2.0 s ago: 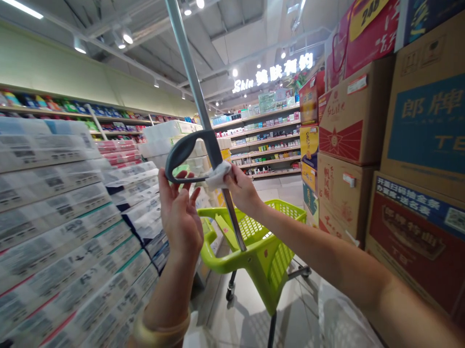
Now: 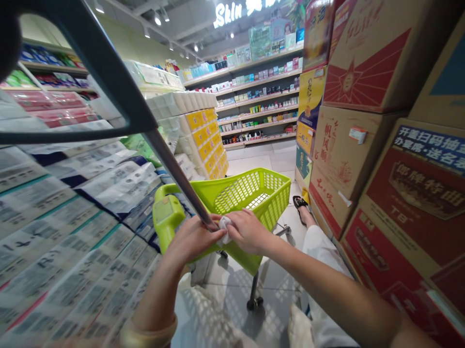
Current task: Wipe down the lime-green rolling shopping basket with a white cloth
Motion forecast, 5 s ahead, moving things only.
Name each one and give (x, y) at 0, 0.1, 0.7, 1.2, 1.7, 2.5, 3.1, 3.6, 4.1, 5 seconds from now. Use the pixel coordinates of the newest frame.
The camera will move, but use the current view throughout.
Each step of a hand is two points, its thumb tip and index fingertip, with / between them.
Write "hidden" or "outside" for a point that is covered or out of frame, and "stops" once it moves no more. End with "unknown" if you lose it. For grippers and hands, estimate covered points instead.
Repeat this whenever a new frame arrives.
white cloth: (225, 227) (228, 227) (229, 225) (234, 219) (227, 233) (229, 226) (241, 220) (240, 220) (242, 216) (243, 208)
left hand: (225, 231)/(224, 226) (225, 232)/(224, 227) (225, 236)/(226, 229) (224, 221)/(222, 235) (219, 217)/(222, 221) (217, 221)/(220, 223) (218, 226)/(219, 233) (218, 226)/(218, 237) (214, 223)/(215, 229) (225, 213)/(225, 212)
right hand: (226, 227)/(222, 220) (225, 231)/(223, 208) (220, 245)/(217, 244) (238, 220)/(227, 214) (229, 241)/(217, 222) (230, 238)/(218, 228) (239, 228)/(230, 223) (240, 228)/(231, 222) (240, 223)/(232, 217) (235, 224)/(225, 215)

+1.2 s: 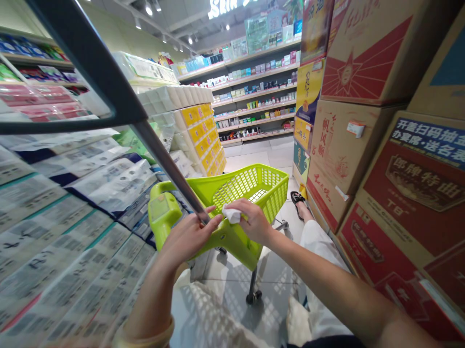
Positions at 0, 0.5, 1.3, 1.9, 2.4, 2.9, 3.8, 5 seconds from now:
lime-green rolling shopping basket: (231, 203) (232, 204) (230, 205) (229, 207) (229, 206) (231, 204) (238, 193) (237, 194)
white cloth: (232, 215) (225, 229) (227, 222) (239, 216) (238, 216) (240, 211) (240, 204) (252, 210)
left hand: (222, 217)/(220, 231) (217, 213)/(219, 217) (214, 217)/(218, 219) (216, 222)/(217, 229) (215, 222)/(215, 232) (212, 219)/(213, 225) (223, 209)/(222, 208) (227, 208)/(226, 218)
right hand: (236, 216)/(225, 210) (227, 237)/(214, 218) (228, 233)/(215, 224) (237, 223)/(228, 218) (238, 223)/(229, 218) (238, 218)/(230, 213) (233, 219)/(223, 211) (250, 220)/(244, 212)

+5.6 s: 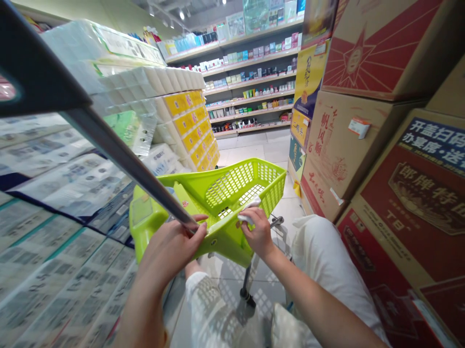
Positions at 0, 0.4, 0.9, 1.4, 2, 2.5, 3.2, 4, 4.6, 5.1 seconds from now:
lime-green rolling shopping basket: (219, 205) (219, 206) (219, 205) (219, 205) (219, 203) (217, 203) (210, 206) (210, 205) (208, 207) (207, 208)
white cloth: (247, 213) (246, 213) (247, 213) (242, 217) (226, 218) (224, 217) (223, 214) (238, 204) (232, 208) (228, 210)
left hand: (207, 225)/(207, 238) (206, 225)/(208, 234) (207, 225)/(208, 232) (207, 224)/(207, 233) (207, 225)/(208, 235) (204, 227)/(203, 238) (181, 229)/(178, 237) (211, 218)/(205, 223) (207, 222)/(202, 231) (204, 224)/(200, 232)
right hand: (242, 223)/(236, 218) (244, 222)/(237, 218) (245, 220)/(238, 216) (238, 227)/(229, 223) (224, 234)/(211, 224) (223, 231)/(210, 222) (224, 224)/(212, 216) (239, 213)/(228, 206) (231, 221)/(219, 212) (223, 227)/(211, 216)

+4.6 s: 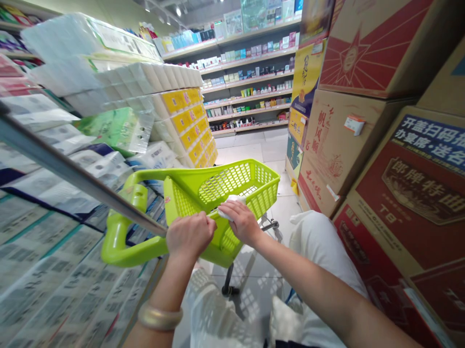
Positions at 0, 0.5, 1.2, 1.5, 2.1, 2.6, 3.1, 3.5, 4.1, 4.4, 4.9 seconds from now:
white cloth: (231, 204) (227, 206) (230, 207) (256, 193) (251, 197) (243, 203) (224, 215) (235, 204) (260, 194) (274, 191) (283, 195)
left hand: (206, 218)/(202, 226) (203, 220)/(199, 228) (204, 221)/(201, 229) (205, 222)/(201, 230) (206, 221)/(202, 230) (210, 220)/(205, 229) (211, 221)/(206, 229) (212, 219)/(207, 228) (210, 224)/(205, 234) (206, 228)/(201, 237) (196, 229)/(190, 238)
right hand: (230, 217)/(218, 208) (222, 223)/(210, 212) (229, 221)/(216, 211) (252, 207)/(241, 196) (249, 209)/(237, 200) (241, 213)/(231, 204) (224, 221)/(214, 213) (229, 219)/(221, 208) (257, 203)/(248, 197) (271, 198)/(263, 192) (282, 201)/(275, 193)

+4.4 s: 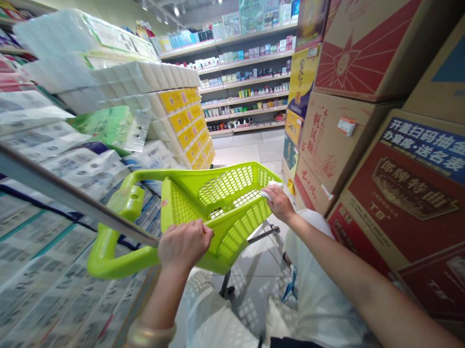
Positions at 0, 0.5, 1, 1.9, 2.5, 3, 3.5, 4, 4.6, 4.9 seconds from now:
lime-green rolling shopping basket: (207, 208) (210, 208) (215, 212) (229, 209) stops
white cloth: (270, 189) (279, 194) (284, 212) (244, 233) (252, 235) (257, 237) (228, 232) (273, 243) (228, 232) (260, 238)
left hand: (203, 225)/(198, 234) (194, 227)/(187, 235) (183, 219)/(174, 230) (199, 205)/(191, 213) (221, 209)/(219, 212) (222, 214)/(218, 220) stops
right hand: (268, 197)/(260, 191) (279, 200)/(271, 192) (282, 221)/(274, 209) (252, 238)/(242, 226) (258, 240)/(248, 227) (264, 242)/(253, 230) (234, 237)/(227, 224) (281, 245)/(268, 235) (236, 238)/(230, 228) (269, 244)/(258, 232)

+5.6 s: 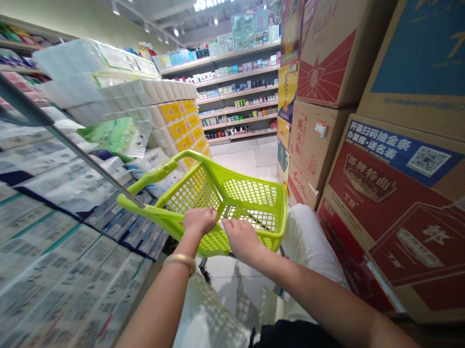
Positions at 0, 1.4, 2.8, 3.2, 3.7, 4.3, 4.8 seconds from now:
white cloth: (223, 226) (242, 231) (218, 228) (261, 235) (217, 227) (245, 233) (239, 232)
right hand: (231, 231)/(224, 222) (249, 237)/(239, 225) (225, 232)/(219, 222) (269, 239)/(256, 228) (225, 232)/(218, 221) (253, 236)/(241, 226) (247, 236)/(235, 225)

